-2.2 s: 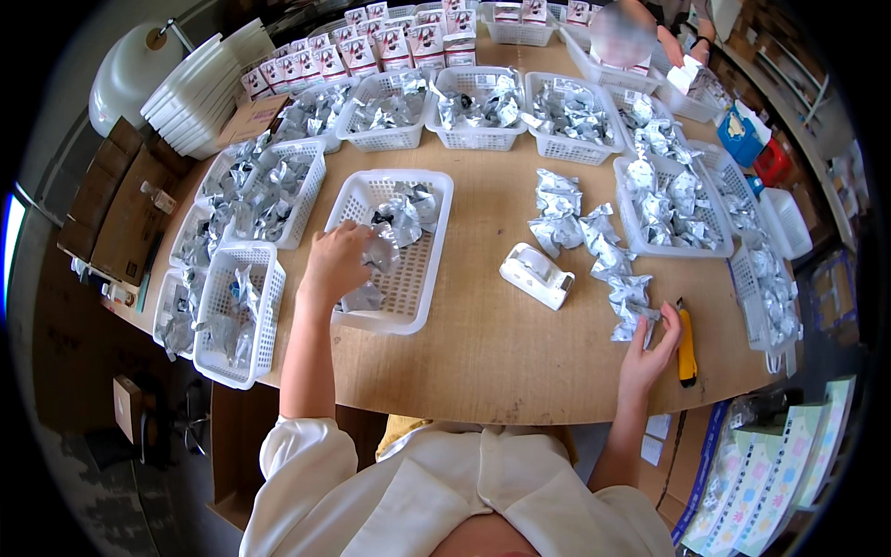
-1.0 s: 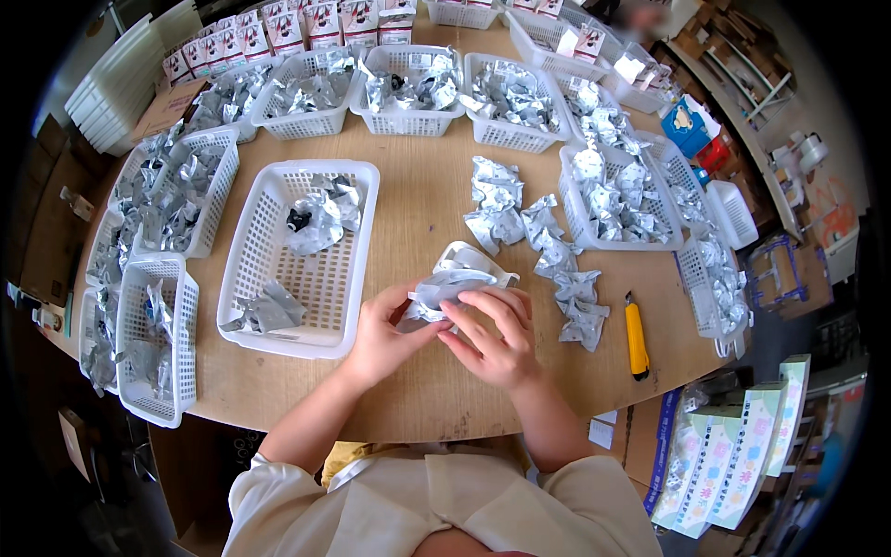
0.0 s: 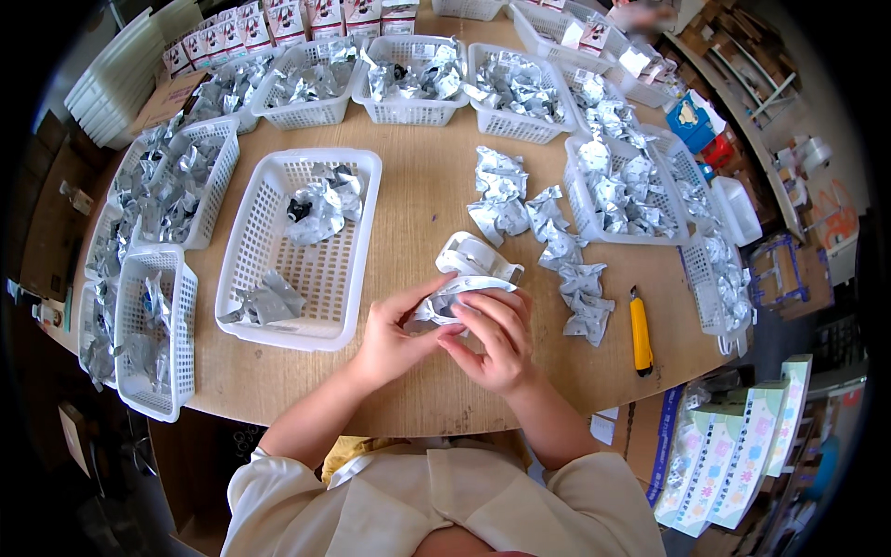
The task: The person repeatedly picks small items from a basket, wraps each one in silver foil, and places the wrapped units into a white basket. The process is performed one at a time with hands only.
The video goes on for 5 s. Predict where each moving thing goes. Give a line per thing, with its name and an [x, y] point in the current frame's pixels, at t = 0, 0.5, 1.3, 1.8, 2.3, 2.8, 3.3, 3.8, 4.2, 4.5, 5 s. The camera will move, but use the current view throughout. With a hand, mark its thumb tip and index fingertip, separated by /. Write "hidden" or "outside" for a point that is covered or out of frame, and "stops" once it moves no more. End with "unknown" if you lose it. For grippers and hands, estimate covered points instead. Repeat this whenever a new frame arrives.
silver foil pouch: [451, 299] [445, 298] [443, 301] [457, 306] [450, 310] [440, 327] [436, 323] [445, 332] [449, 340] [452, 332] [456, 322]
left hand: [453, 333]/[452, 279] [447, 323]/[447, 284] [444, 312]/[441, 284] [420, 298]/[420, 294] [439, 306]/[443, 295] [431, 303]/[438, 293] [424, 297]/[428, 287] [422, 303]/[437, 292] [442, 312]/[452, 298] stops
right hand: [439, 337]/[451, 310] [451, 334]/[471, 305] [454, 320]/[473, 273] [480, 294]/[476, 281] [459, 303]/[456, 293] [458, 305]/[450, 293] [450, 313]/[454, 272] [467, 306]/[460, 295] [467, 315]/[461, 313] [478, 319]/[471, 286] [469, 298]/[466, 293]

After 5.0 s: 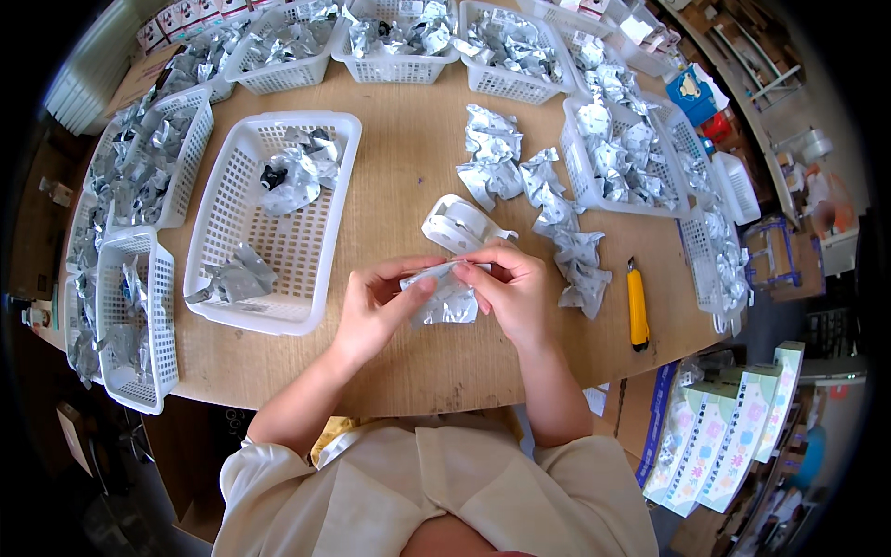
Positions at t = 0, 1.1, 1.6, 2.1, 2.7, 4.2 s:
silver foil pouch: [444, 294] [462, 303] [460, 305] [461, 308] [466, 287] [486, 296]
left hand: [432, 286]/[440, 261] [456, 293]/[436, 213] [457, 292]/[439, 210] [455, 293]/[439, 212] [464, 287]/[442, 218] [471, 276]/[472, 265]
right hand: [459, 268]/[455, 262] [501, 233]/[507, 234] [524, 237]/[520, 230] [530, 265]/[528, 262] [486, 274]/[494, 279] [485, 291]/[508, 241]

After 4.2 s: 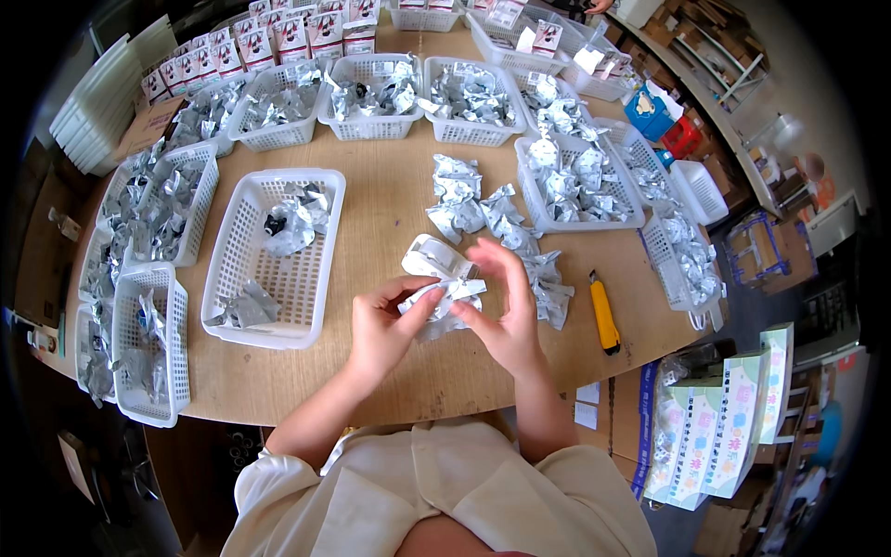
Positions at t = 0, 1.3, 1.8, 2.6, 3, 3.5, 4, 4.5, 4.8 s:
silver foil pouch: [444, 302] [494, 254] stops
silver foil pouch: [246, 308] [246, 308] [261, 302] [409, 298] [397, 284] [408, 267] [398, 294] [413, 293] [424, 325]
left hand: [437, 294]/[439, 285] [233, 277]/[228, 258] [256, 323]/[250, 296] [362, 295]/[362, 256] [411, 306]/[402, 264] [413, 307]/[373, 253] [416, 322]/[407, 303] [424, 315]/[423, 309] [426, 329]/[429, 321]
right hand: [449, 304]/[463, 262] [507, 254]/[506, 236] [448, 280]/[456, 237] [419, 303]/[414, 256] [425, 298]/[437, 262] [412, 290]/[424, 267] [423, 304]/[421, 293] [425, 303]/[430, 292] [420, 324]/[414, 311]

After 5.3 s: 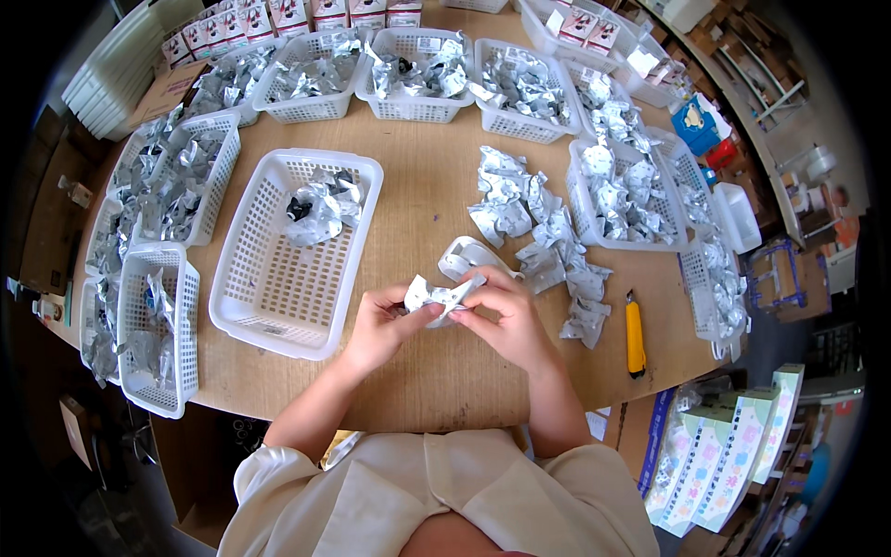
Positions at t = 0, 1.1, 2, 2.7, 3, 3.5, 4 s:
silver foil pouch: [443, 298] [449, 298] [444, 317] [450, 304] [452, 299] [454, 302] [437, 301]
left hand: [435, 311]/[441, 304] [424, 292]/[432, 290] [422, 286]/[444, 289] [446, 312]/[452, 292] [444, 304]/[452, 281] [446, 308]/[452, 287] [438, 304]/[434, 270]
right hand: [455, 318]/[459, 302] [476, 283]/[483, 279] [469, 308]/[464, 302] [465, 294]/[462, 284] [469, 286]/[467, 277] [470, 286]/[466, 278] [529, 254]/[510, 253]

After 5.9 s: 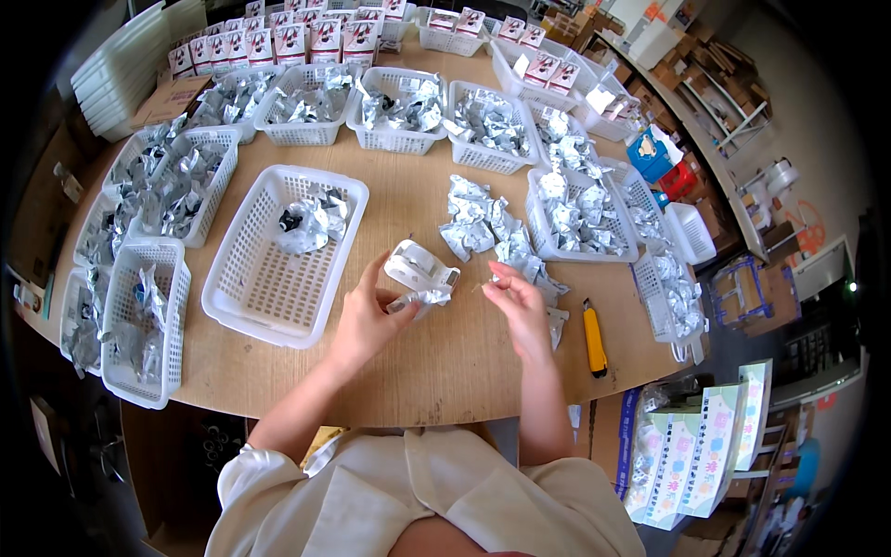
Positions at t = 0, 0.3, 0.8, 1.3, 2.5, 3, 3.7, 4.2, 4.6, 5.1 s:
silver foil pouch: [422, 299] [427, 283] [425, 278] [440, 291] [508, 305] stops
silver foil pouch: [327, 212] [327, 212] [327, 212] [327, 212] [332, 197] [350, 235] [426, 303] [434, 333] [424, 320] [430, 319]
left hand: [415, 307]/[386, 253] [426, 296]/[389, 244] [429, 297]/[410, 259] [415, 291]/[424, 280] [339, 219]/[316, 185] [366, 251]/[338, 219] [424, 328]/[431, 288] [428, 344]/[443, 309] [432, 334]/[439, 298] [416, 305]/[428, 297]
right hand: [478, 290]/[480, 291] [441, 291]/[444, 293] [438, 283]/[471, 259] [454, 295]/[477, 250] [525, 306]/[532, 295] [532, 315]/[551, 302] [436, 317]/[435, 309] [433, 333]/[432, 303] [449, 318]/[450, 294] [447, 311]/[451, 294]

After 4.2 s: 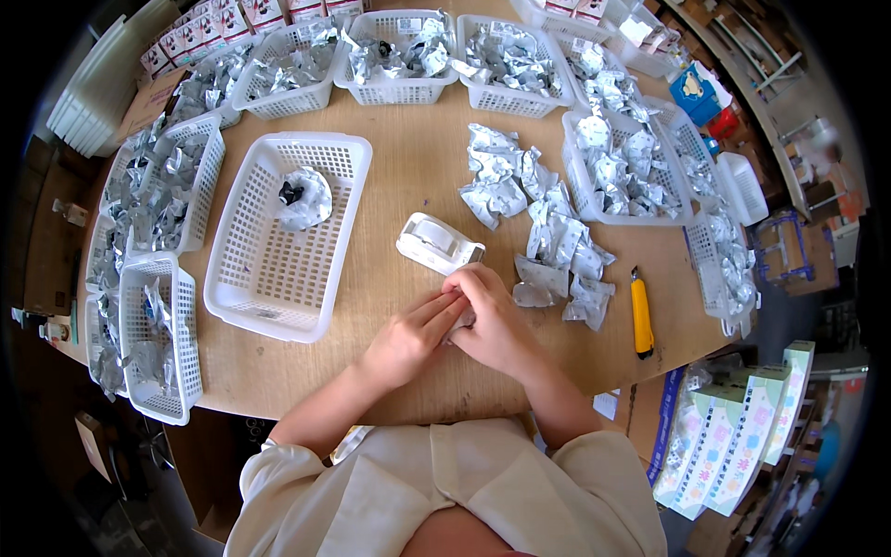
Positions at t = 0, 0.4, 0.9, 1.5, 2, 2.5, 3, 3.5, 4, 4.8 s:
silver foil pouch: [458, 319] [442, 309] [449, 308] [460, 334] [451, 314] [449, 310] [441, 314] stops
left hand: [452, 332]/[466, 294] [453, 327]/[459, 284] [432, 294]/[447, 282] [429, 314]/[447, 313] [444, 308]/[450, 292] [430, 302]/[428, 260] [428, 305]/[398, 235] [434, 309]/[407, 231] stops
right hand: [457, 319]/[453, 287] [472, 306]/[471, 280] [469, 299]/[473, 279] [488, 306]/[480, 312] [474, 309]/[472, 300] [508, 262]/[505, 244] [470, 243]/[477, 245] [465, 240]/[475, 241] [477, 235]/[480, 231] [510, 272]/[510, 273]

